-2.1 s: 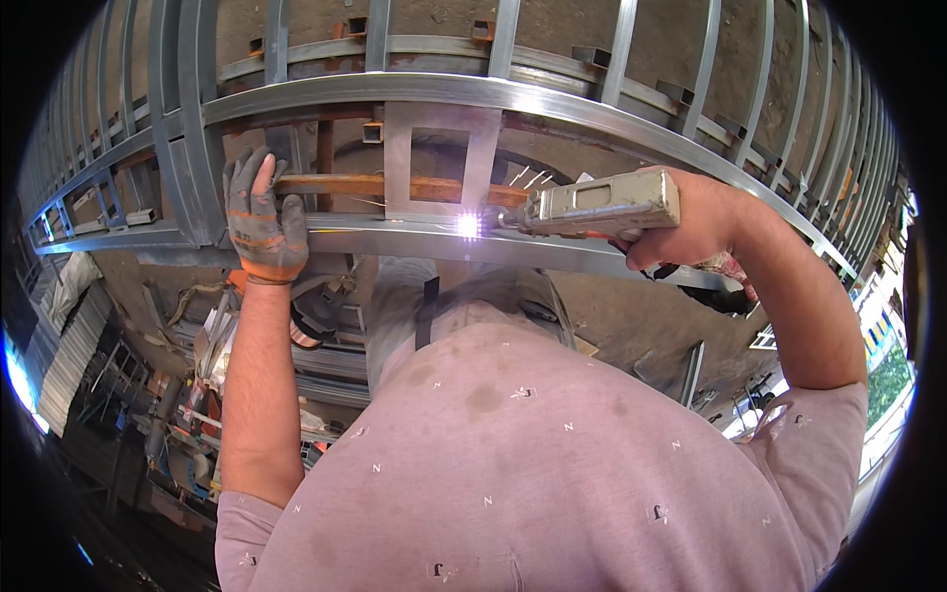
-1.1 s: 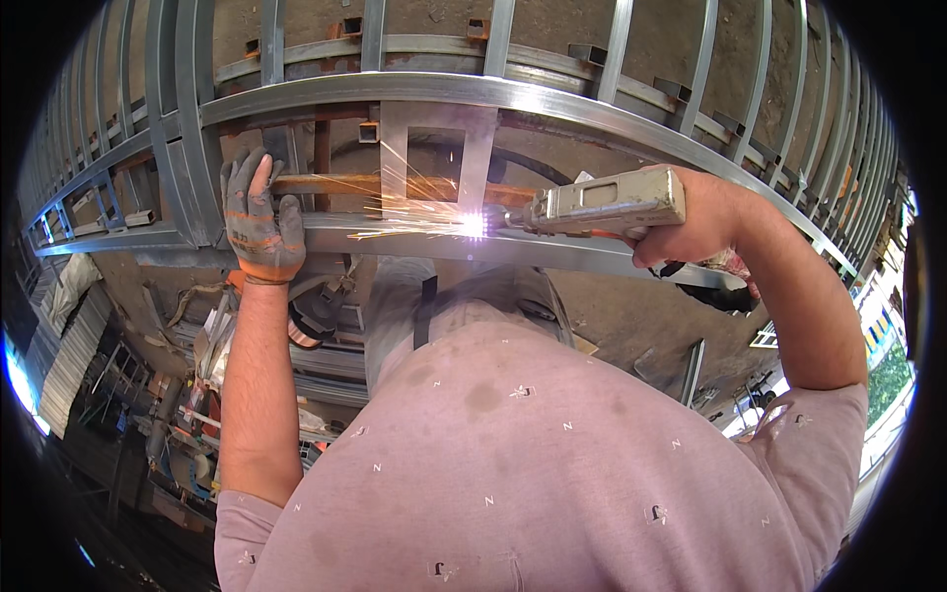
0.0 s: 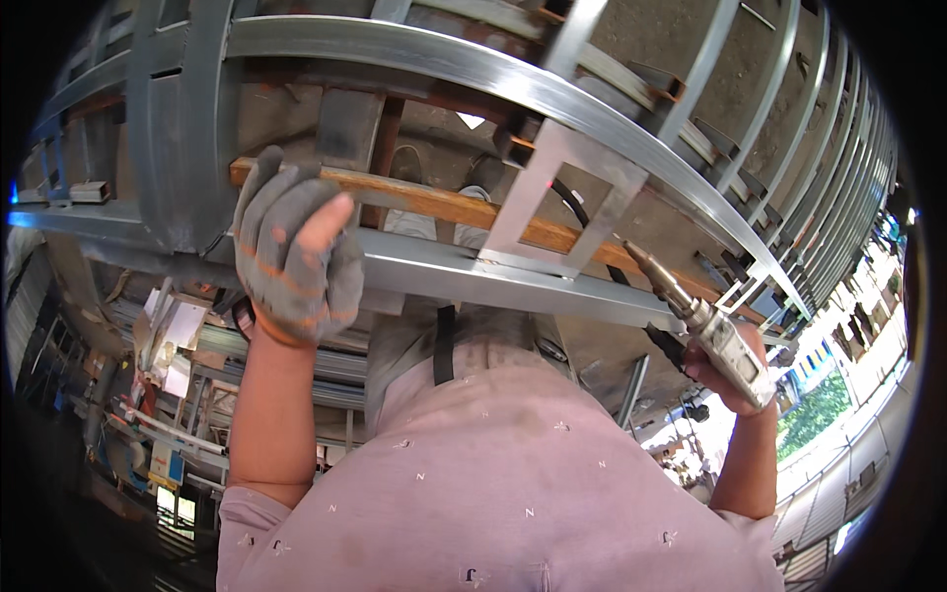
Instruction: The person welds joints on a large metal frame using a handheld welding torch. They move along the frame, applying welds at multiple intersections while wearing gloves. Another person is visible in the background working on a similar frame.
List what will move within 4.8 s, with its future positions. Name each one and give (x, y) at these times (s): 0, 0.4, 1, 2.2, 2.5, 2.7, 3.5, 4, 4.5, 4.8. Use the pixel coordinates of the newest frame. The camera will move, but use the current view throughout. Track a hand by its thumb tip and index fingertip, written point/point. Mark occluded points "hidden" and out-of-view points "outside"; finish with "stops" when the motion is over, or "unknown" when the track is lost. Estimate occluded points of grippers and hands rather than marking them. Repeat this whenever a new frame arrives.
handheld welding torch: (722, 343) (710, 365) (701, 403) (754, 301) (745, 294) stops
black and red sleeved torch cable: (663, 343) (628, 351) (615, 358) (747, 357) stops
left hand: (336, 233)/(349, 200) (345, 301)/(336, 304) (373, 264)/(343, 278) (688, 259)/(714, 250) (702, 259)/(714, 251) (703, 259)/(716, 253) (689, 263)/(714, 252) stops
right hand: (689, 374)/(697, 350) (667, 398)/(681, 352) (660, 416)/(673, 401) (750, 341)/(745, 324) (744, 336)/(733, 312) stops

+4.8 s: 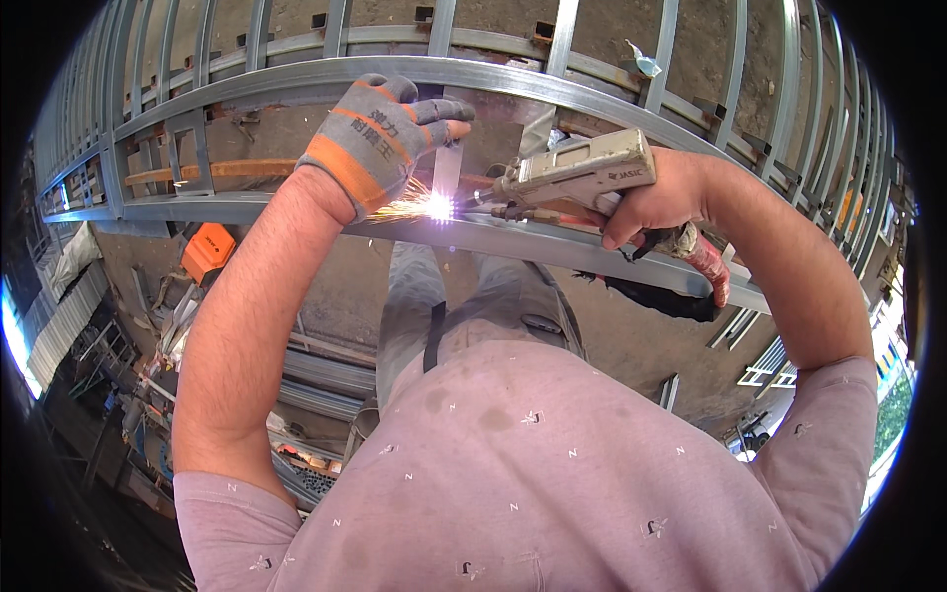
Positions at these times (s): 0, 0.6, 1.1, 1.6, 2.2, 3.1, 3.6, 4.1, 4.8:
handheld welding torch: (579, 169) (585, 172) (594, 212) (588, 171) (572, 194) (774, 207) (661, 159) hidden hidden
black and red sleeved torch cable: (651, 297) (651, 299) (629, 297) (640, 300) (661, 301) (692, 327) (684, 306) (589, 329) (658, 426)
left hand: (402, 149)/(458, 127) (407, 147)/(455, 123) (391, 131)/(455, 117) (298, 323)/(309, 300) (315, 254)/(317, 225) (309, 234)/(297, 207) (294, 164)/(268, 145) (470, 279)/(466, 250) (468, 275)/(455, 270)
right hand: (609, 250)/(587, 222) (616, 253)/(592, 225) (610, 279)/(588, 245) (614, 252)/(599, 224) (601, 259)/(581, 230) (759, 288)/(754, 255) (697, 244)/(680, 216) (903, 344)/(905, 295) unknown

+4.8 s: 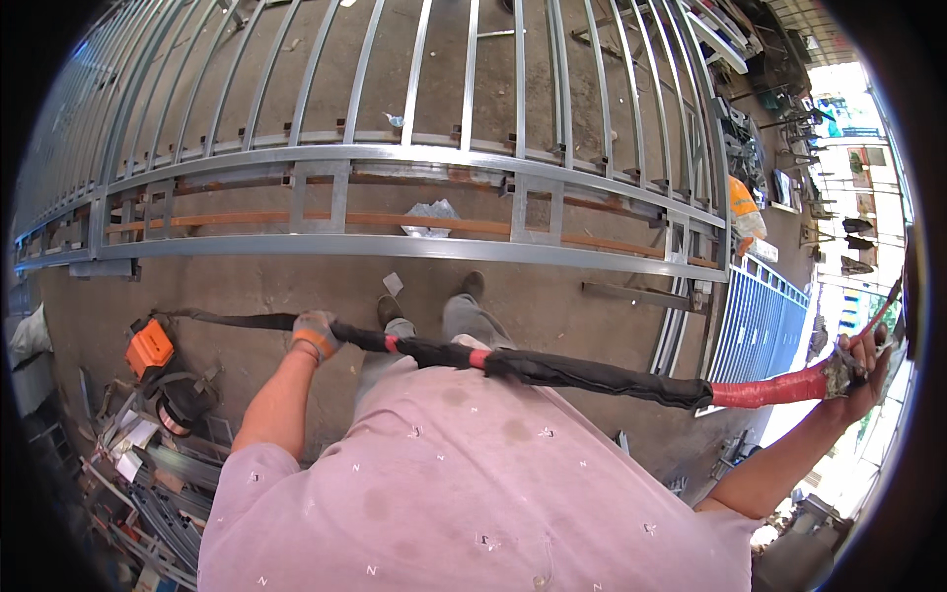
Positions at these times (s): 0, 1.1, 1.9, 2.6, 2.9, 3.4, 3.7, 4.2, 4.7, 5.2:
handheld welding torch: (882, 363) (482, 155) (397, 180) (389, 175) (386, 174) (390, 172) (392, 172) (398, 172) (436, 166) (420, 224)
black and red sleeved torch cable: (496, 363) (517, 333) (479, 324) (476, 319) (476, 322) (476, 317) (476, 317) (475, 318) (473, 332) (452, 332)
left hand: (345, 332)/(335, 331) (438, 365)/(434, 358) (419, 375)/(416, 358) (416, 371)/(415, 355) (418, 373)/(415, 354) (414, 368)/(414, 353) (414, 369)/(414, 354) (413, 367)/(412, 354) (406, 371)/(404, 355) (410, 364)/(407, 350)
right hand: (882, 354)/(879, 327) (482, 165)/(484, 181) (391, 190)/(407, 209) (377, 193)/(403, 207) (373, 195)/(397, 210) (378, 195)/(400, 208) (380, 195)/(404, 208) (386, 195)/(411, 208) (444, 191)/(447, 192) (452, 245)/(443, 212)

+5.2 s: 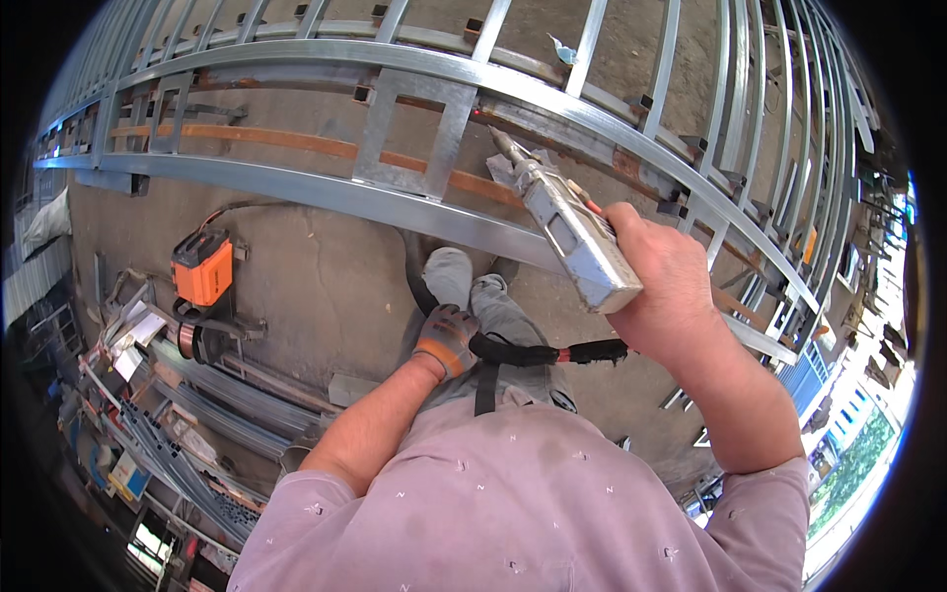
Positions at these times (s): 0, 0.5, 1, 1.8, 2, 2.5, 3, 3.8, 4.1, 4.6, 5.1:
handheld welding torch: (570, 229) (546, 220) (531, 215) (532, 213) (532, 212) (536, 212) (544, 215) (482, 215) (458, 184) (455, 178) (456, 176)
black and red sleeved torch cable: (545, 355) (514, 341) (471, 202) (395, 233) (397, 233) (399, 233) (399, 232) (385, 235) (379, 229) stops
left hand: (470, 351)/(471, 331) (454, 337)/(457, 314) (404, 129)/(406, 89) (401, 121)/(409, 89) (400, 120)/(410, 89) (400, 121)/(408, 92) (399, 121)/(409, 91) (400, 135)/(390, 123) (398, 148)/(388, 131) (394, 156)/(387, 138) (396, 148)/(388, 131)
right hand: (605, 277)/(611, 228) (574, 258)/(582, 215) (550, 255)/(561, 216) (558, 253)/(573, 218) (560, 252)/(575, 220) (564, 253)/(579, 223) (570, 253)/(585, 228) (513, 251)/(522, 210) (489, 226)/(498, 188) (481, 214)/(497, 174) (484, 210)/(501, 177)

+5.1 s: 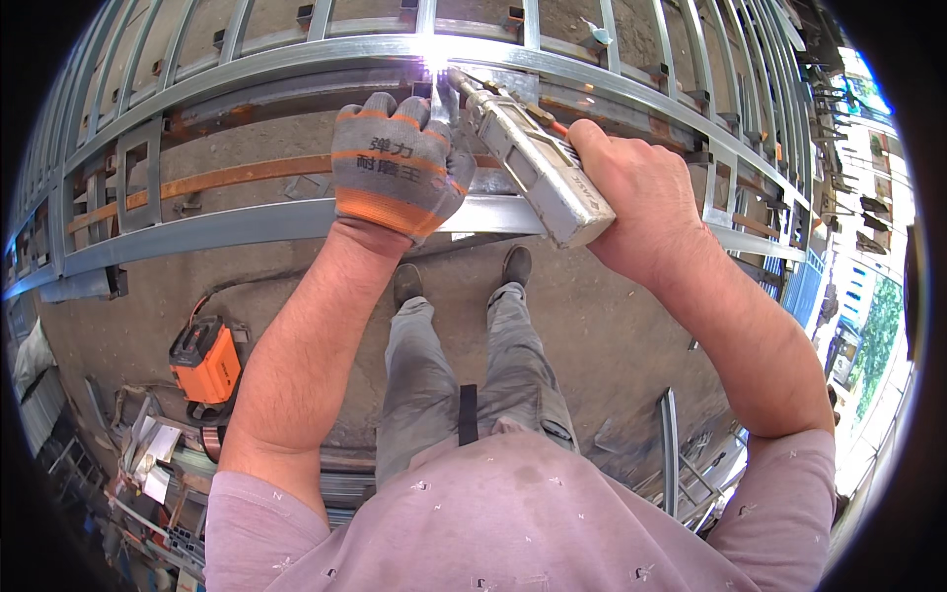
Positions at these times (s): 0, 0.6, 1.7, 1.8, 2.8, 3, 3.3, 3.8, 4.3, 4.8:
handheld welding torch: (534, 166) (546, 167) (545, 173) (545, 173) (777, 286) (797, 257) (799, 201) (751, 198) stops
black and red sleeved torch cable: (451, 244) (454, 247) (468, 249) (468, 248) (684, 337) (713, 321) (759, 290) (784, 257) stops
left hand: (444, 153)/(433, 135) (443, 144)/(436, 139) (447, 151)/(436, 154) (446, 152)/(437, 154) (505, 180)/(510, 164) (633, 254)/(654, 217) (657, 242)/(677, 183) (653, 252)/(679, 187) (655, 256)/(681, 187) (657, 262)/(682, 187)
right hand: (574, 193)/(584, 156) (579, 197)/(596, 163) (588, 210)/(600, 172) (588, 209)/(602, 172) (764, 320)/(769, 290) (788, 290)/(786, 263) (805, 244)/(797, 226) (774, 233)/(756, 222) stops

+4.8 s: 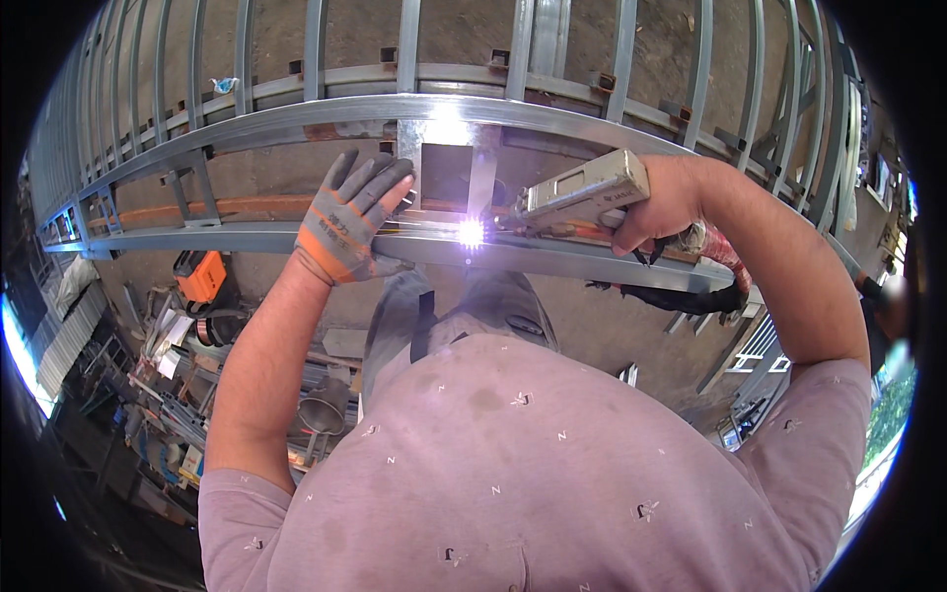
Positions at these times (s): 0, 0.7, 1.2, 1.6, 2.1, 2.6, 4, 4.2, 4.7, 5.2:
handheld welding torch: (580, 191) (586, 191) (593, 194) (597, 195) (561, 172) (510, 181) (513, 182) (517, 182) (525, 184) (594, 167)
black and red sleeved torch cable: (658, 297) (660, 298) (657, 297) (661, 297) (649, 296) (629, 294) (632, 297) (631, 297) (635, 296) (641, 301)
left hand: (399, 256)/(414, 176) (395, 249)/(411, 176) (391, 245)/(413, 177) (386, 244)/(414, 178) (386, 243)/(411, 178) (387, 241)/(413, 173) (399, 258)/(410, 170) (400, 256)/(411, 171) (395, 246)/(411, 170) (387, 240)/(409, 172)
right hand: (618, 255)/(596, 231) (626, 255)/(601, 227) (631, 257)/(605, 230) (636, 257)/(615, 234) (596, 244)/(571, 215) (548, 248)/(532, 228) (553, 248)/(540, 229) (556, 248)/(542, 229) (568, 250)/(544, 223) (626, 242)/(597, 207)

